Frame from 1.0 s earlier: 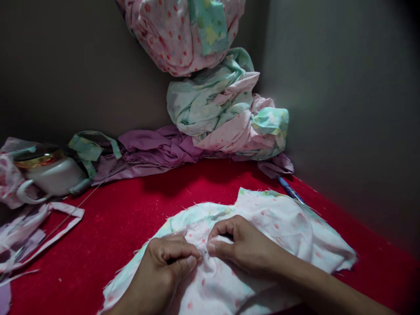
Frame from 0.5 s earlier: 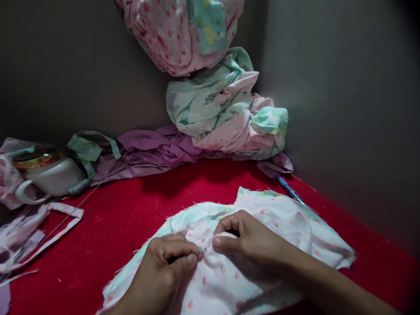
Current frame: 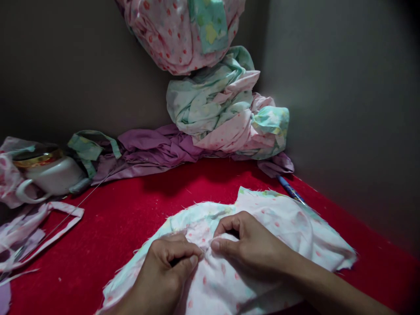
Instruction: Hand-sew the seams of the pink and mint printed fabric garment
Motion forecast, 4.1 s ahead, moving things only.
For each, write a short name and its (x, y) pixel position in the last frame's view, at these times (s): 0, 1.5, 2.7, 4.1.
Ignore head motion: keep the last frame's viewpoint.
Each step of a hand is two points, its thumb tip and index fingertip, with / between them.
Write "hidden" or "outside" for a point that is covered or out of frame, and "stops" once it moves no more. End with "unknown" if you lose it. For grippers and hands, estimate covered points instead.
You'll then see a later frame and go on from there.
sewing needle with thread: (204, 251) (203, 248) (205, 235) hidden
left hand: (198, 259)/(207, 278) (197, 254)/(203, 270) (199, 239)/(209, 246) (182, 219)/(180, 219)

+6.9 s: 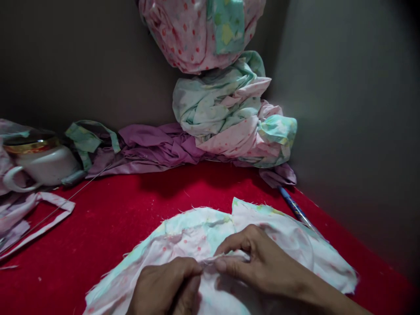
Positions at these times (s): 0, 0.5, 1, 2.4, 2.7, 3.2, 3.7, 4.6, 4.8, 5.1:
pink and mint printed garment piece: (224, 248) (227, 273) (227, 271) (227, 275) (226, 275) (226, 273) (227, 273) (227, 274) (226, 280) (224, 287)
right hand: (216, 264)/(215, 266) (219, 258)/(217, 258) (220, 258)/(217, 259) (219, 254)/(215, 257) (218, 254)/(214, 258) (219, 252)/(216, 255) (217, 253)/(215, 256) (222, 254)/(219, 257) (222, 258)/(216, 265) (217, 267)/(210, 274)

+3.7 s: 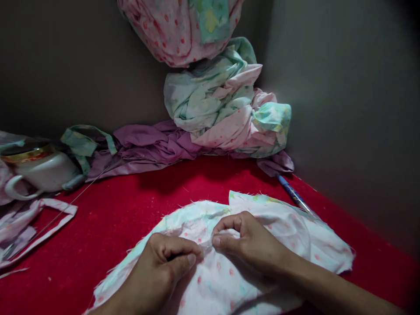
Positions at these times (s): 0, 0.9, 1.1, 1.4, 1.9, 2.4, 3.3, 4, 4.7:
pink and mint printed garment piece: (225, 261) (226, 261) (225, 267) (223, 273) (225, 262) (224, 262) (224, 268) (229, 262) (228, 261)
sewing needle with thread: (205, 251) (204, 248) (205, 248) (204, 249) (205, 244) (207, 248) (204, 252) (206, 233) hidden
left hand: (198, 260)/(208, 277) (198, 253)/(208, 263) (201, 255)/(212, 266) (199, 254)/(208, 269) (198, 254)/(205, 264) (201, 255)/(210, 256) (204, 256)/(205, 260) (201, 239)/(215, 239) (195, 205)/(198, 217)
right hand: (215, 243)/(214, 246) (220, 243)/(218, 247) (221, 247)/(215, 254) (216, 255)/(210, 263) (215, 237)/(215, 242) (215, 238)/(216, 243) (210, 250)/(211, 254) (211, 237)/(215, 245) (210, 242)/(207, 245)

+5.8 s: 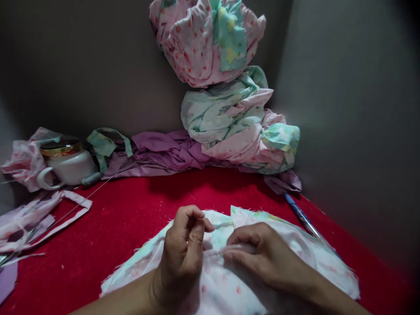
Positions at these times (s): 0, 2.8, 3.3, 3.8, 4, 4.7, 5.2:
pink and mint printed garment piece: (231, 271) (236, 175) (213, 241) (219, 233) (221, 240) (215, 241) (216, 243)
sewing needle with thread: hidden hidden hidden hidden hidden (209, 299) (210, 281)
right hand: (225, 255)/(230, 262) (390, 139)/(377, 150) (308, 248)/(318, 261) (238, 314)/(218, 252) (227, 292)/(227, 284) (219, 276)/(218, 292) (220, 277)/(221, 291)

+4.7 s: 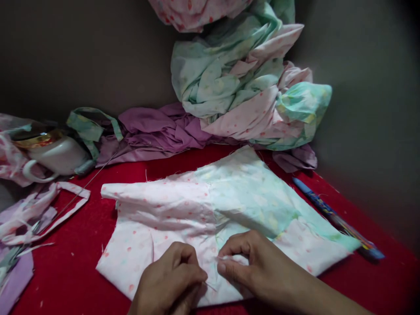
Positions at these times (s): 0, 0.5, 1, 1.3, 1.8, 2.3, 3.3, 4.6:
sewing needle with thread: (211, 286) (211, 269) (209, 268) (210, 267) (211, 263) (209, 265) (215, 265) hidden
left hand: (196, 279)/(201, 293) (195, 280)/(211, 284) (193, 281)/(203, 298) (195, 279)/(205, 293) (201, 270)/(211, 287) (204, 269)/(209, 292) (207, 267)/(210, 291) unknown
right hand: (221, 263)/(220, 275) (222, 264)/(223, 274) (222, 264)/(224, 274) (222, 265)/(221, 273) (222, 262)/(221, 271) (224, 264)/(221, 270) (223, 264)/(220, 267) (230, 264)/(225, 266)

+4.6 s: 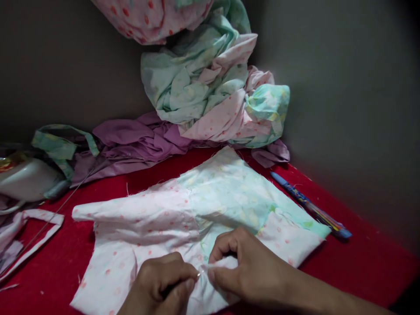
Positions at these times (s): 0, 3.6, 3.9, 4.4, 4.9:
pink and mint printed garment piece: (199, 232) (201, 221) (203, 224) (201, 221) (201, 225)

